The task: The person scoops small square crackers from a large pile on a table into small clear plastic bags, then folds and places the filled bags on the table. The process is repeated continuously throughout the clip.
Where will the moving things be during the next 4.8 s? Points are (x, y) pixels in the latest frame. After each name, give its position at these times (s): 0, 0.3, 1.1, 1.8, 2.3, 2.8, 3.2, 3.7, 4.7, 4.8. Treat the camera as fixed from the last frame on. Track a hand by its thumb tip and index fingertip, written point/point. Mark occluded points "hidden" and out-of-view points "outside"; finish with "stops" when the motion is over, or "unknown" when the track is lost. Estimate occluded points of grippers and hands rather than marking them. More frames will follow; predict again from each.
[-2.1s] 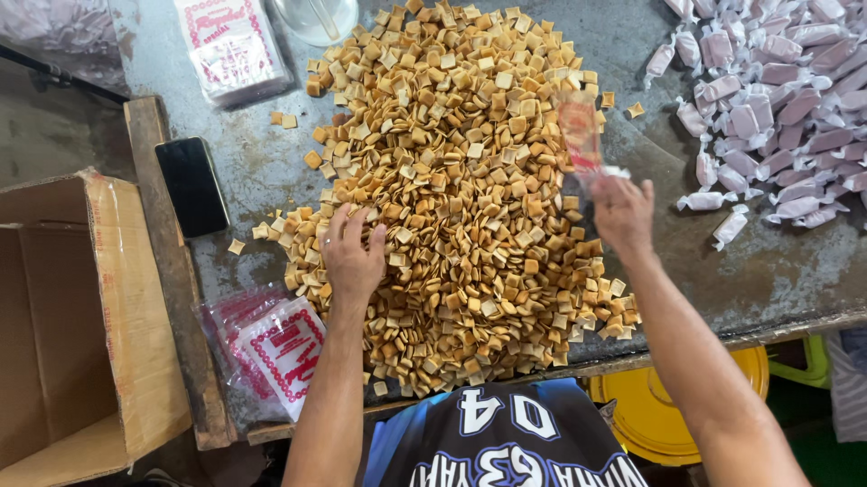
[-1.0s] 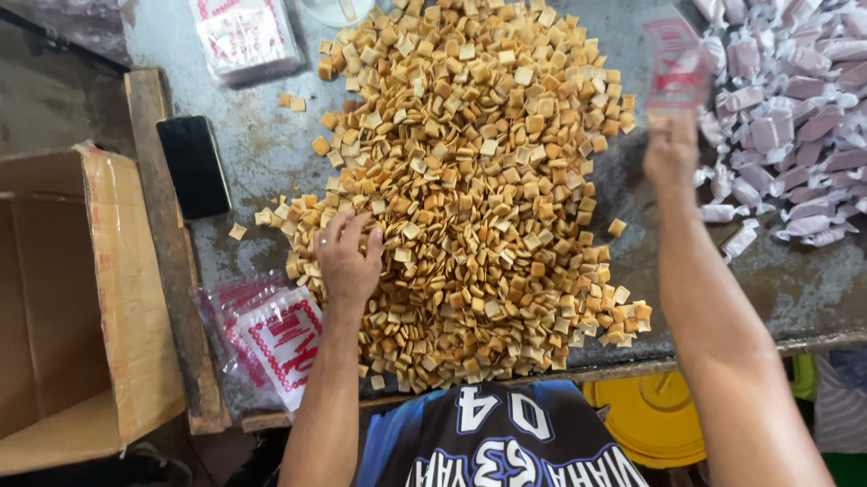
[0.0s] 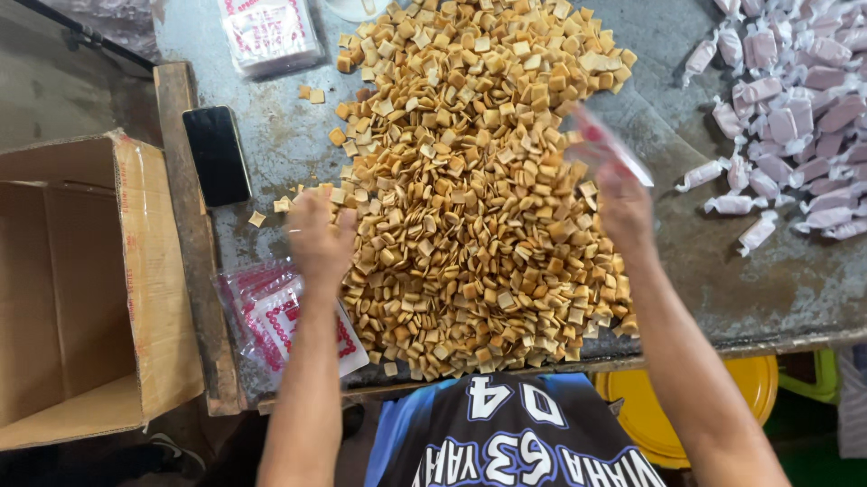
clear plastic bag with red print: (606, 146) (603, 187) (602, 249) (547, 280) (535, 277) (580, 289) (577, 293) (574, 296) stops
large pile of square crackers: (481, 192) (477, 203) (474, 208) (474, 201) stops
handful of square crackers: hidden hidden hidden hidden hidden hidden hidden hidden (472, 282) (442, 284)
left hand: (355, 208)/(325, 189) (399, 214)/(374, 188) (417, 268)/(405, 246) (503, 310)/(509, 311) (516, 304)/(527, 295) (502, 277)/(500, 274) (460, 256)/(475, 265) (498, 265)/(492, 267) (483, 281)/(491, 272) (436, 266)/(449, 262)
right hand: (597, 161)/(589, 162) (570, 210)/(563, 212) (580, 262)/(575, 270) (510, 307)/(511, 303) (557, 295)/(553, 293) (601, 299)/(600, 288) (588, 296)/(586, 287) (585, 300)/(581, 292) (575, 299)/(572, 291) (578, 298)/(574, 290)

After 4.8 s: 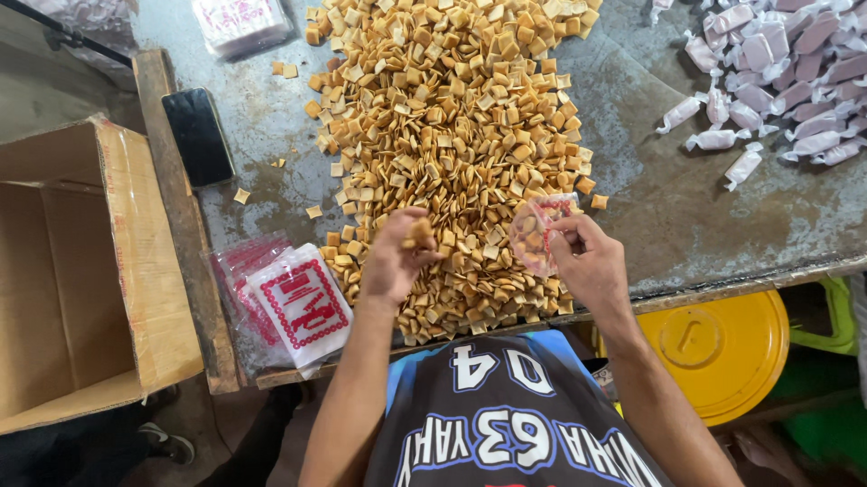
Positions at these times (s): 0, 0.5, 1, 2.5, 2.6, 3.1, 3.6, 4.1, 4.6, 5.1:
handful of square crackers: (420, 235) hidden hidden hidden (427, 252) (422, 263) (418, 274) (423, 271) (428, 268) (434, 265)
left hand: (411, 216)/(425, 213) (406, 231)/(399, 218) (436, 239)/(435, 239) (446, 254)/(440, 247) (442, 255)/(441, 249) (438, 262)/(440, 253) (417, 252)/(427, 250) (449, 254)/(452, 253) (463, 258)/(457, 250) (428, 248)/(443, 241)
right hand: (554, 235)/(550, 227) (545, 238)/(539, 230) (552, 236)/(546, 228) (552, 243)/(546, 233) (557, 241)/(553, 232) (568, 234)/(561, 225) (562, 236)/(556, 228) (566, 240)/(560, 232) (571, 244)/(563, 236) (543, 245)/(537, 236)

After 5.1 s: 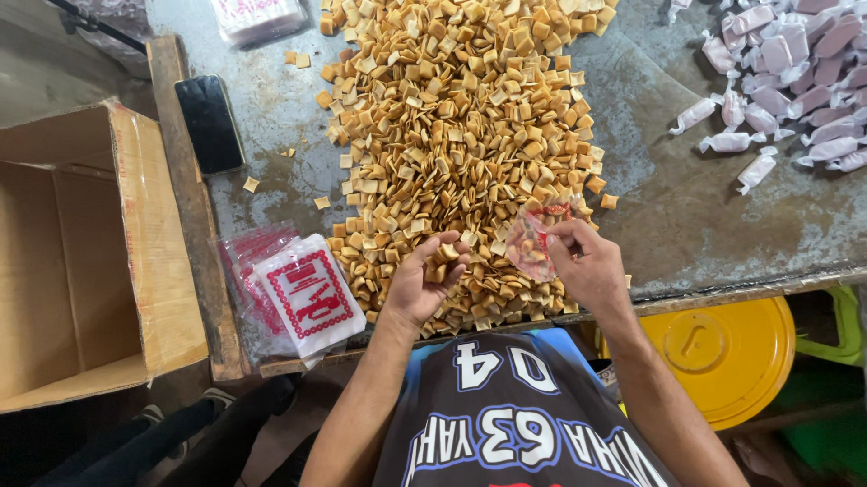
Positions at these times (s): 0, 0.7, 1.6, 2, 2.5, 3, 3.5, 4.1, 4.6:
clear plastic bag with red print: (540, 239) (551, 232) (578, 254) (639, 274) (616, 267) (613, 266) (614, 258) (605, 271) (609, 264)
handful of square crackers: (442, 260) (517, 242) hidden hidden hidden hidden hidden hidden hidden
left hand: (436, 243)/(452, 236) (532, 254)/(544, 235) (551, 277)/(575, 227) (525, 140)/(531, 138) (497, 172)/(497, 159) (513, 170)/(502, 155) (493, 139)/(500, 140) (528, 147)/(516, 146) (506, 156)/(495, 149)
right hand: (552, 242)/(547, 233) (521, 249)/(517, 244) (621, 207)/(562, 233) (623, 248)/(599, 233) (626, 242)/(601, 237) (628, 233)/(610, 240) (614, 216)/(618, 225) (631, 235)/(595, 259) (621, 224)/(596, 251)

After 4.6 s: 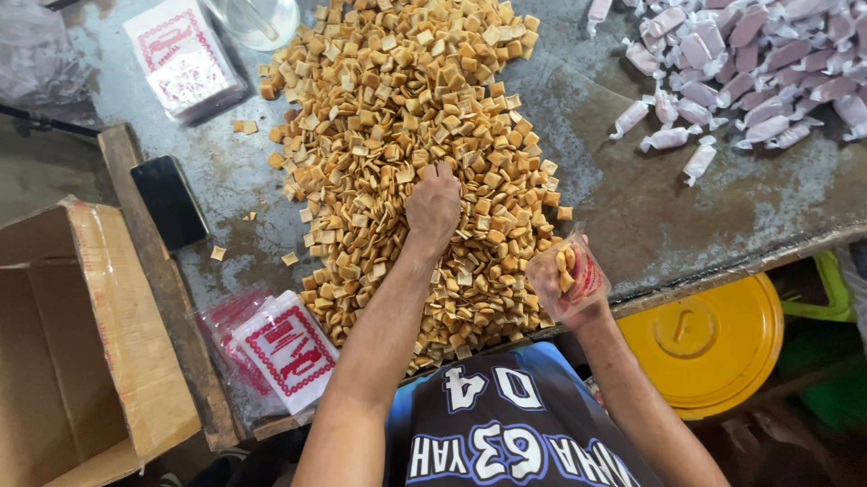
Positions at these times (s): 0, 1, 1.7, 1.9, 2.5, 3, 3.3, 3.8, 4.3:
clear plastic bag with red print: (568, 277) (583, 281) (522, 276) (514, 272) (539, 261) (590, 267) (581, 269) (592, 266) (594, 267)
handful of square crackers: hidden hidden (424, 261) (428, 242) (533, 287) hidden hidden hidden hidden
left hand: (457, 184)/(445, 179) (501, 247)/(491, 238) (427, 242)/(435, 233) (444, 233)/(448, 221) (532, 293)/(563, 267) (486, 205)/(493, 189) (477, 224)/(475, 212) (478, 162)/(475, 167) (475, 168)/(475, 168)
right hand: (573, 236)/(554, 266) (587, 252)/(577, 254) (555, 247)/(523, 253) (553, 247)/(522, 257) (559, 251)/(522, 236) (619, 255)/(588, 244) (606, 255)/(580, 244) (617, 260)/(587, 247) (619, 259)/(588, 246)

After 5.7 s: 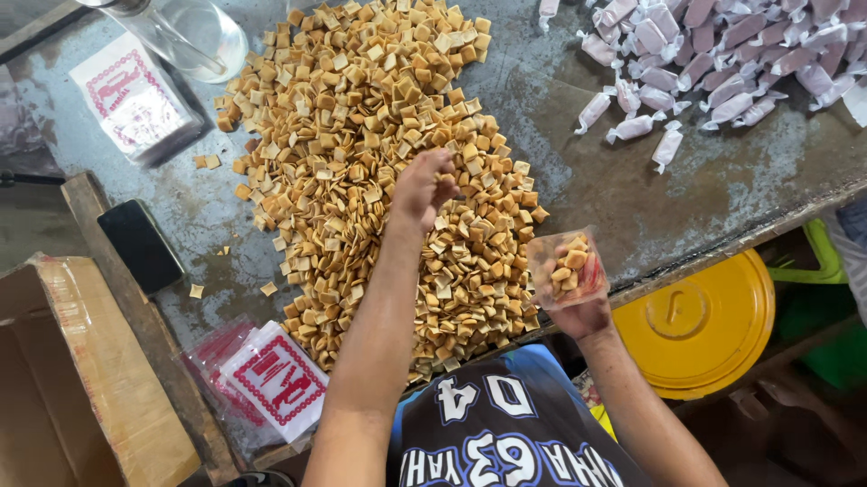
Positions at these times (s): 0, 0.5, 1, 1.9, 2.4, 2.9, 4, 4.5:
clear plastic bag with red print: (568, 268) (559, 273) (482, 272) (479, 295) (559, 268) (563, 257) stops
left hand: (443, 152)/(448, 152) (478, 170)/(473, 162) (376, 256)/(377, 252) (461, 328)/(470, 293) (454, 194)/(449, 182) (434, 181)/(436, 180) (461, 170)/(458, 169) (457, 180)/(454, 179)
right hand: (592, 256)/(562, 249) (594, 266)/(569, 250) (519, 271)/(500, 262) (499, 273)/(452, 278) (590, 272)/(553, 262) (592, 258)/(552, 241) stops

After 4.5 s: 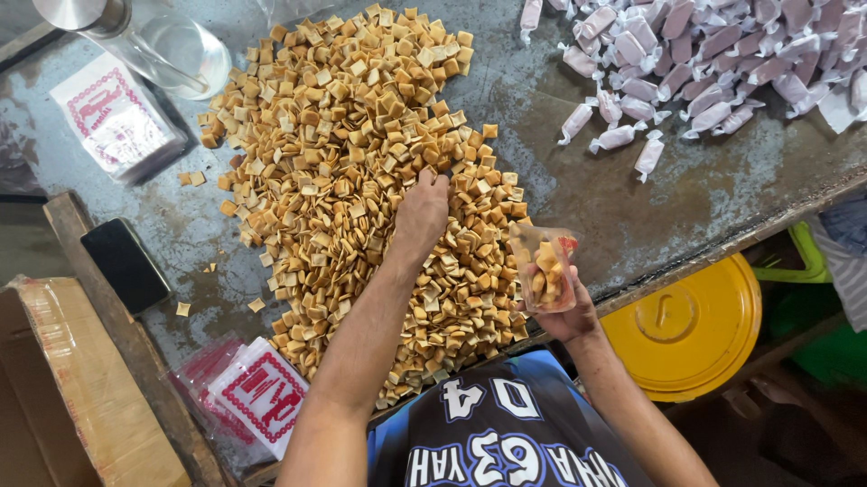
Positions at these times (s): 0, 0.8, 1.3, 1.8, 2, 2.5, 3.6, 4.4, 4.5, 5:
clear plastic bag with red print: (545, 269) (553, 271) (558, 271) (555, 274) (542, 276) (482, 279) (596, 267) (547, 267) stops
left hand: (445, 194)/(442, 193) (454, 206)/(445, 199) (471, 200)/(462, 196) (474, 211)/(470, 201) (439, 219)/(435, 207) (473, 296)/(474, 282) (485, 181)/(493, 162) (390, 218)/(404, 213) (376, 213)/(389, 208) (457, 214)/(447, 204)
right hand: (574, 270)/(536, 252) (579, 272)/(542, 255) (584, 276)/(547, 258) (583, 276)/(546, 259) (579, 276)/(539, 259) (500, 282)/(466, 274) (603, 269)/(571, 256) (570, 267)/(537, 262) (572, 270)/(538, 265) (567, 265)/(538, 260)

